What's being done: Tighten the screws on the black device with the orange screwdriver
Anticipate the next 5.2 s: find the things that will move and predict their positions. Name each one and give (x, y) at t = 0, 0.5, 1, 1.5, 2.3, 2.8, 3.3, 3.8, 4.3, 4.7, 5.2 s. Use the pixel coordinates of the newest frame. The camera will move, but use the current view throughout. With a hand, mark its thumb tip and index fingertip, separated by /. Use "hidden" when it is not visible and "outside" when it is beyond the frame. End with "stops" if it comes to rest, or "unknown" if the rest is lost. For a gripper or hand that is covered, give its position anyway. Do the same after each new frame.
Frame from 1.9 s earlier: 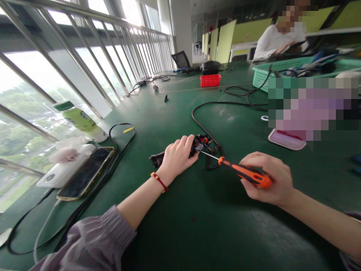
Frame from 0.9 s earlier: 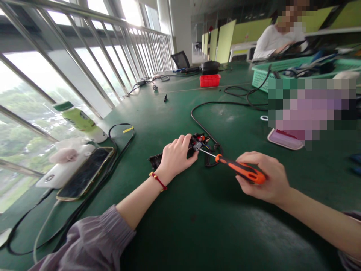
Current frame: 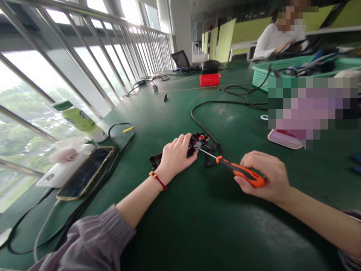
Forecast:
orange and black screwdriver: (241, 171) (240, 171) (240, 172) (237, 175) (237, 175) (241, 166) (241, 163) (242, 159) (242, 162) stops
right hand: (233, 176)/(246, 177) (234, 177)/(241, 174) (233, 178)/(242, 175) (230, 184)/(242, 180) (229, 183)/(235, 175) (235, 172)/(235, 164) (237, 167)/(239, 163) (238, 166)/(239, 155) (237, 163)/(243, 166) (235, 167)/(240, 165) (236, 166)/(242, 167)

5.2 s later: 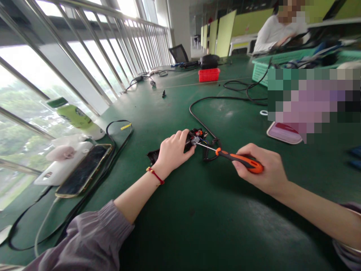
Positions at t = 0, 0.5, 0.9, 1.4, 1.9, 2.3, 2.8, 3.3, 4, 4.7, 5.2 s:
right hand: (234, 161)/(240, 162) (235, 161)/(238, 157) (235, 160)/(238, 158) (233, 162)/(236, 152) (240, 160)/(237, 150) (238, 162)/(239, 152) (238, 161)/(239, 150) (238, 162)/(241, 150) (237, 161)/(239, 150) (235, 162)/(235, 156) (238, 160)/(233, 156)

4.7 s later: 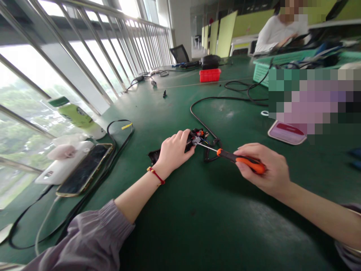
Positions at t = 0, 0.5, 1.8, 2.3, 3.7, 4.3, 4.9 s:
orange and black screwdriver: (241, 160) (244, 159) (246, 153) (244, 153) (244, 147) (244, 154) (244, 147)
right hand: (236, 162)/(237, 156) (239, 160)/(235, 156) (242, 156)/(239, 152) (241, 157)/(241, 146) (243, 155)/(246, 142) (239, 155)/(241, 145) (242, 155)/(246, 141)

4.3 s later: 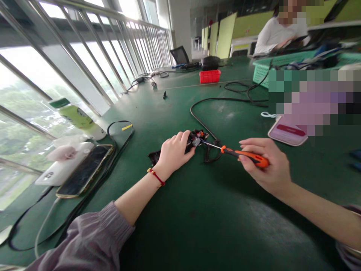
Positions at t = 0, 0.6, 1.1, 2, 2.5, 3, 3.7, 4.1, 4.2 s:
orange and black screwdriver: (245, 156) (244, 148) (245, 156) (244, 157) (244, 148) (244, 152) (243, 151) (242, 152) (244, 154)

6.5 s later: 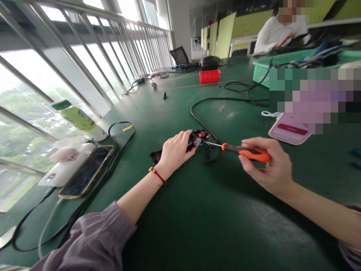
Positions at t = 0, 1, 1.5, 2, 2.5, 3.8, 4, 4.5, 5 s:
orange and black screwdriver: (246, 152) (248, 153) (238, 171) (231, 173) (230, 173) (236, 152) (234, 152) stops
black corded device: (189, 145) (190, 145) (191, 144) (166, 138) (131, 129) (206, 136) (202, 134) stops
left hand: (194, 146)/(192, 132) (194, 146)/(191, 131) (194, 145)/(191, 130) (171, 140)/(164, 129) (136, 132)/(130, 124) (208, 142)/(209, 126) (188, 132)/(188, 122) (155, 137)/(160, 132) (146, 145)/(151, 141)
right hand: (241, 157)/(243, 145) (242, 158)/(244, 146) (230, 177)/(223, 170) (227, 181)/(218, 176) (227, 181)/(217, 176) (231, 159)/(223, 147) (230, 160)/(221, 147) stops

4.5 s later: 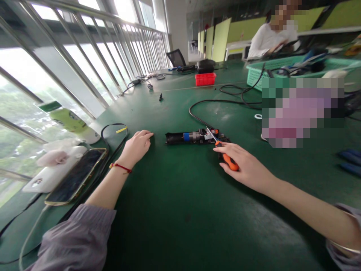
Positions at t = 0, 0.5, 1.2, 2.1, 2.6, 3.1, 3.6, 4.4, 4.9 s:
orange and black screwdriver: (226, 156) (224, 156) (224, 157) (224, 157) (223, 157) (237, 152) (233, 161) (222, 163) (223, 164)
black corded device: (196, 138) (196, 138) (196, 138) (196, 138) (196, 138) (196, 138) (189, 140) (181, 140) (180, 140)
left hand: (149, 139)/(155, 135) (139, 148)/(144, 144) (142, 152)/(145, 155) (128, 154)/(131, 154) (177, 161)/(182, 155) (184, 164)/(189, 160) (186, 162)/(187, 161) (193, 156)/(195, 156) (184, 142)/(187, 141)
right hand: (222, 164)/(213, 151) (222, 165)/(212, 151) (221, 165)/(212, 152) (221, 166)/(212, 152) (221, 165)/(212, 152) (229, 154)/(229, 155) (224, 165)/(223, 163) (215, 172)/(212, 162) (216, 174)/(212, 163)

